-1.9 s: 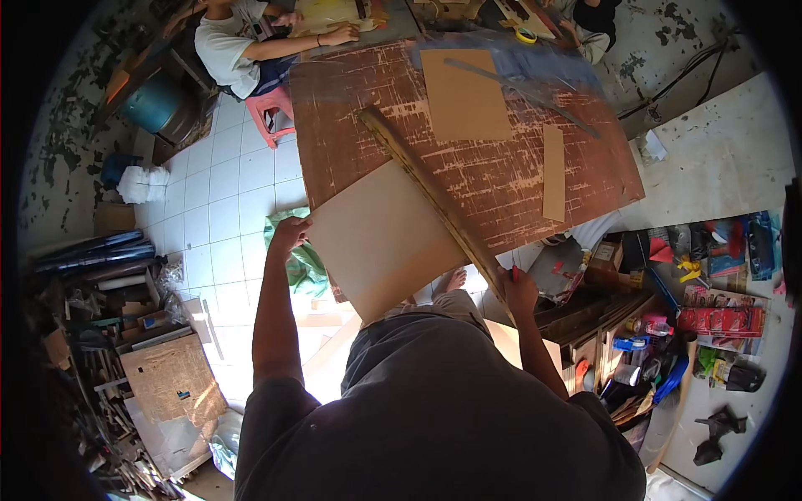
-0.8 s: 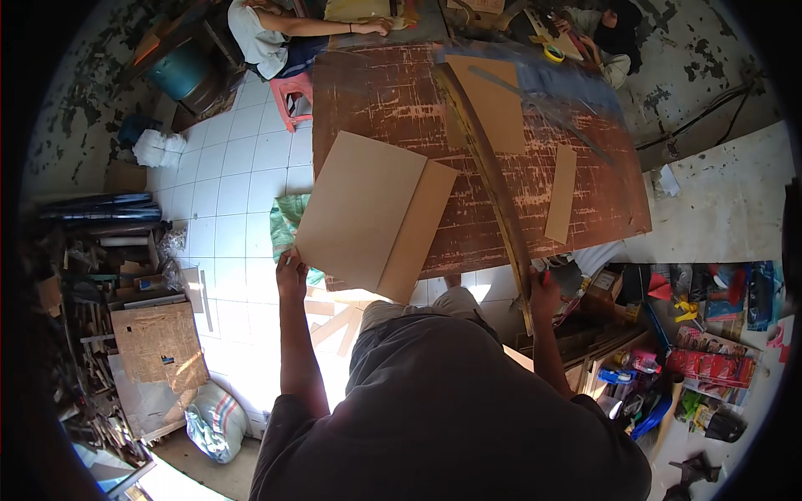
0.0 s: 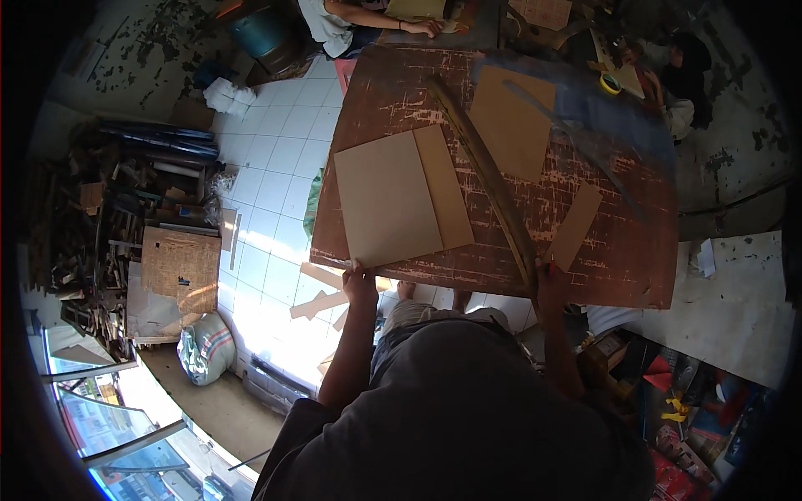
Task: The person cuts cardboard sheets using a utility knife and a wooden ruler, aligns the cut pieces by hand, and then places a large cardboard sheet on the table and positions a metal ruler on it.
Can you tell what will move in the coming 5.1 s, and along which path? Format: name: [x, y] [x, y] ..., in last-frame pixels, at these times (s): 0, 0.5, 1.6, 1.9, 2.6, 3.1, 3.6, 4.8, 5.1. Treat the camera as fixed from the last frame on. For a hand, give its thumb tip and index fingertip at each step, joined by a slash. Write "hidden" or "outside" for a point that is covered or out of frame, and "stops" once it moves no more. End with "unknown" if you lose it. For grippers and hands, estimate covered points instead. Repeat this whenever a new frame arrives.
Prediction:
long wooden ruler: [496, 188] [513, 189] [509, 171] [509, 171] [509, 171] [509, 171] [509, 171] [512, 197] [508, 189]
red utility knife: [551, 268] [564, 253] [476, 231] [475, 231] [456, 164] [468, 164] [474, 168] [542, 237] [539, 231]
left hand: [370, 264]/[365, 262] [369, 278]/[373, 275] [375, 272]/[376, 277] [377, 273]/[377, 276] [349, 219]/[344, 212] [367, 217]/[357, 207] [369, 218]/[358, 206] [415, 185]/[407, 173] [411, 185]/[408, 172]
right hand: [540, 260]/[545, 271] [551, 252]/[558, 259] [463, 234]/[469, 234] [463, 235]/[468, 233] [439, 170]/[446, 172] [451, 171]/[458, 171] [457, 172]/[466, 174] [537, 242]/[549, 229] [530, 237]/[545, 223]

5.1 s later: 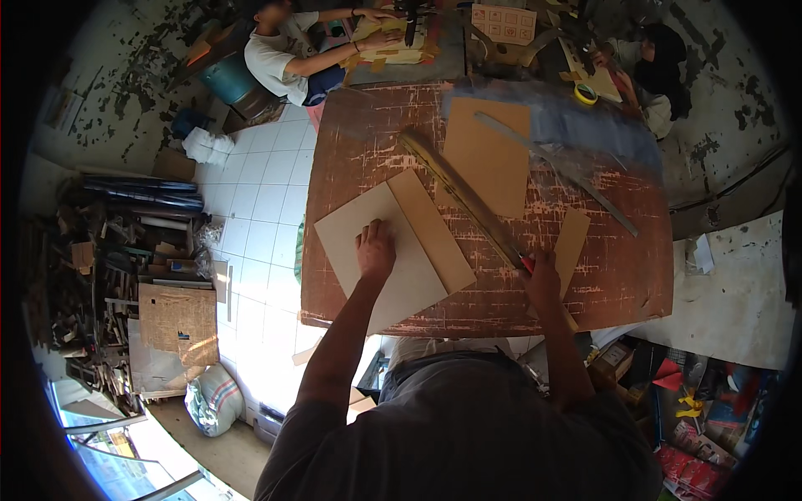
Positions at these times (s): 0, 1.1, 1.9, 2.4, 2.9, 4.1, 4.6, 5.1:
long wooden ruler: [491, 223] [435, 246] [429, 273] stops
red utility knife: [528, 264] [483, 310] [451, 321] [450, 312] [461, 302] stops
left hand: [391, 236]/[387, 223] [389, 221]/[386, 202] [399, 231]/[405, 211] [397, 232]/[401, 209] [397, 220]/[403, 207] stops
right hand: [519, 271]/[533, 255] [472, 305]/[484, 312] [443, 326]/[463, 311] [445, 314]/[460, 299] [450, 301]/[460, 294] [451, 301]/[459, 300] stops

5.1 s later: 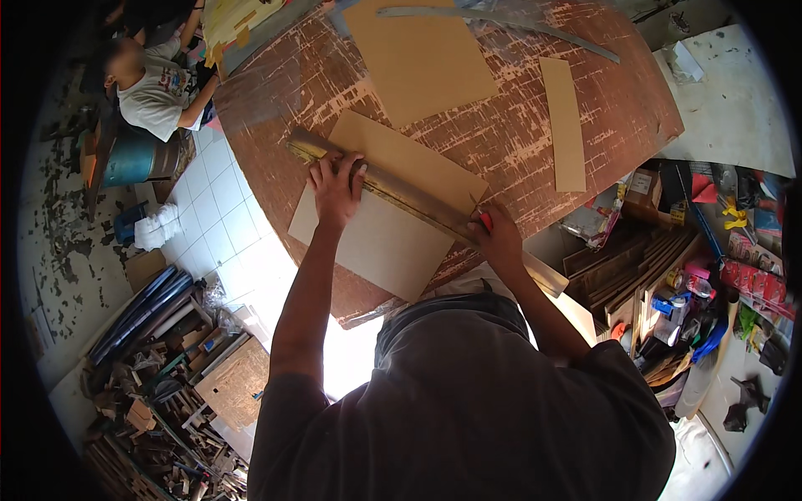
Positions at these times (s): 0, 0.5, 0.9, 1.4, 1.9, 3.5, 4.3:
red utility knife: [484, 219] [468, 235] [466, 236] [467, 235] [471, 229] [486, 194] [341, 140]
left hand: [361, 171]/[359, 155] [361, 171]/[358, 156] [361, 171]/[358, 156] [360, 171]/[359, 156] [361, 172]/[357, 155] [416, 193]/[356, 158] [421, 206]/[354, 164]
right hand: [474, 225]/[482, 213] [460, 246]/[471, 215] [461, 245]/[473, 215] [462, 245]/[472, 214] [462, 243]/[474, 216] [471, 209]/[480, 201] [341, 140]/[360, 139]

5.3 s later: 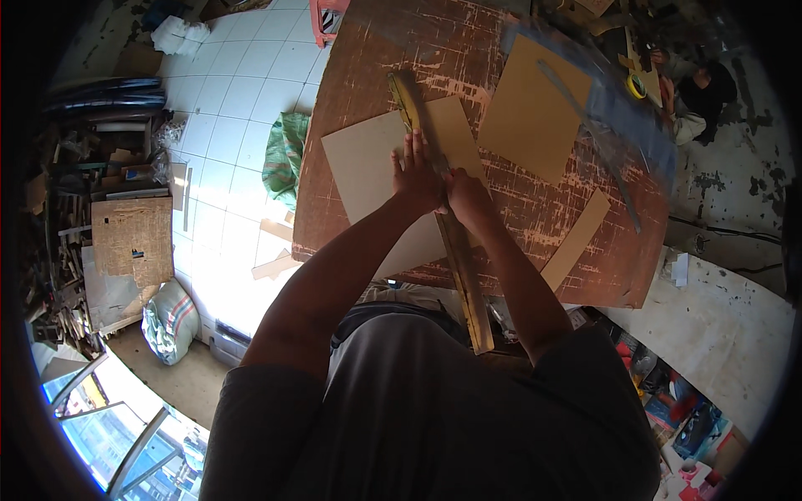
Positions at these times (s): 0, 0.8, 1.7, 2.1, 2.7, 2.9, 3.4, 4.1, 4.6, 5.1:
red utility knife: [449, 178] [464, 158] [451, 191] [482, 266] [423, 119] [425, 116] [472, 240] [438, 119] [430, 117] [471, 192]
right hand: [448, 177]/[456, 184] [460, 167]/[467, 171] [451, 194]/[458, 197] [481, 267]/[487, 267] [422, 115]/[432, 124] [423, 115]/[432, 124] [468, 243]/[477, 245] [436, 118]/[446, 128] [425, 120]/[434, 125] [470, 195]/[475, 199]

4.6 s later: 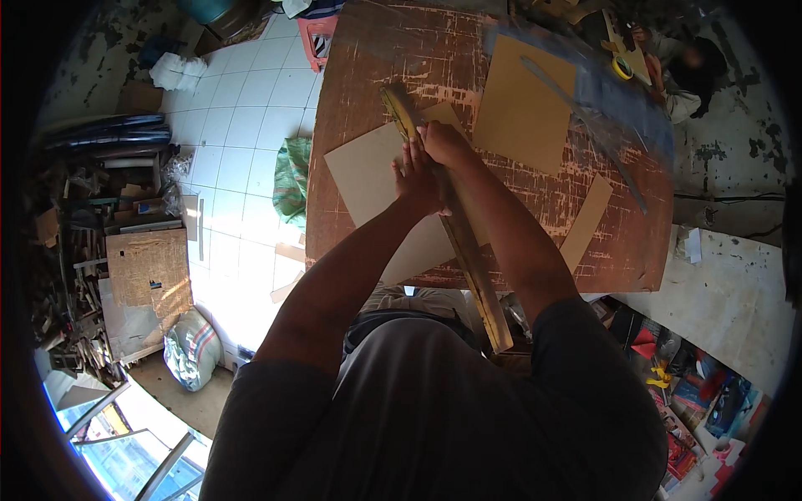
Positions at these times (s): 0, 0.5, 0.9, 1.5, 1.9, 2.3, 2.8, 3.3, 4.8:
red utility knife: [424, 127] [471, 193] [553, 205] [561, 214] stops
wider brown cardboard strip: hidden [472, 165] [474, 170] [470, 161] [465, 157] [536, 180] [583, 226] [579, 223] [592, 207]
left hand: [445, 215]/[422, 146] [445, 215]/[418, 147] [441, 213]/[417, 145] [440, 211]/[413, 143] [440, 207]/[391, 152] [437, 205]/[391, 153] unknown
right hand: [420, 130]/[429, 134] [471, 196]/[476, 200] [547, 210]/[559, 208] [487, 206]/[511, 185] [481, 203]/[504, 177] [540, 217]/[546, 217] [561, 252]/[582, 252] [545, 253]/[584, 255] [579, 251]/[589, 244]

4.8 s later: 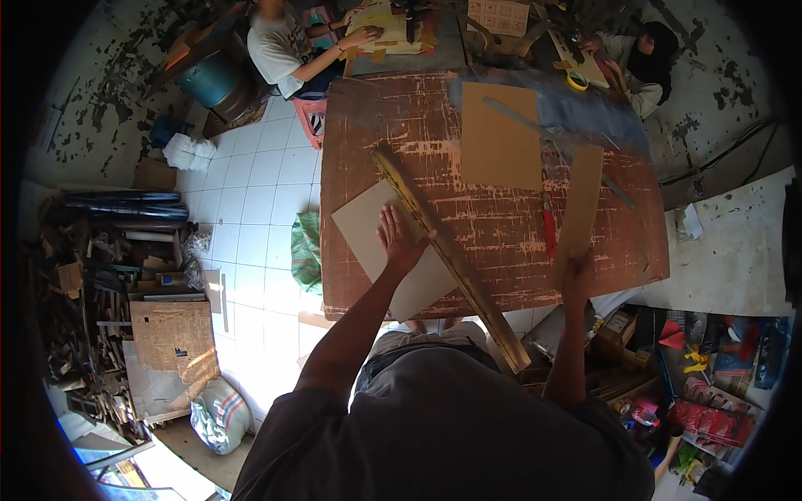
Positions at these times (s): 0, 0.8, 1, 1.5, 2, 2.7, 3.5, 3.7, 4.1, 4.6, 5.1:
long wooden ruler: [452, 257] [452, 257] [452, 257] [457, 253] [457, 251] [493, 239] [591, 252] [614, 261] [626, 258] [623, 257] [631, 249]
wider brown cardboard strip: [578, 215] [374, 265] [337, 277] [292, 327] hidden hidden hidden hidden hidden hidden hidden
narrow brown cardboard strip: [574, 219] [351, 274] [312, 285] [286, 326] hidden hidden hidden hidden hidden hidden hidden
left hand: [435, 235]/[391, 206] [350, 261]/[367, 258] [317, 282]/[328, 276] [269, 329]/[272, 334] [334, 271]/[336, 266] [358, 268]/[357, 260] [361, 262]/[364, 255] [361, 263]/[362, 255] [369, 269]/[351, 260] [383, 272]/[350, 263] [390, 288]/[356, 280]
right hand: [576, 259]/[584, 250] [399, 282]/[402, 273] [381, 297]/[379, 287] [462, 285]/[463, 277] [489, 329]/[509, 303] [531, 290]/[539, 298] [584, 305]/[576, 314] [605, 298]/[598, 305] [610, 292]/[603, 296] [598, 295]/[605, 299] [596, 218]/[603, 209]

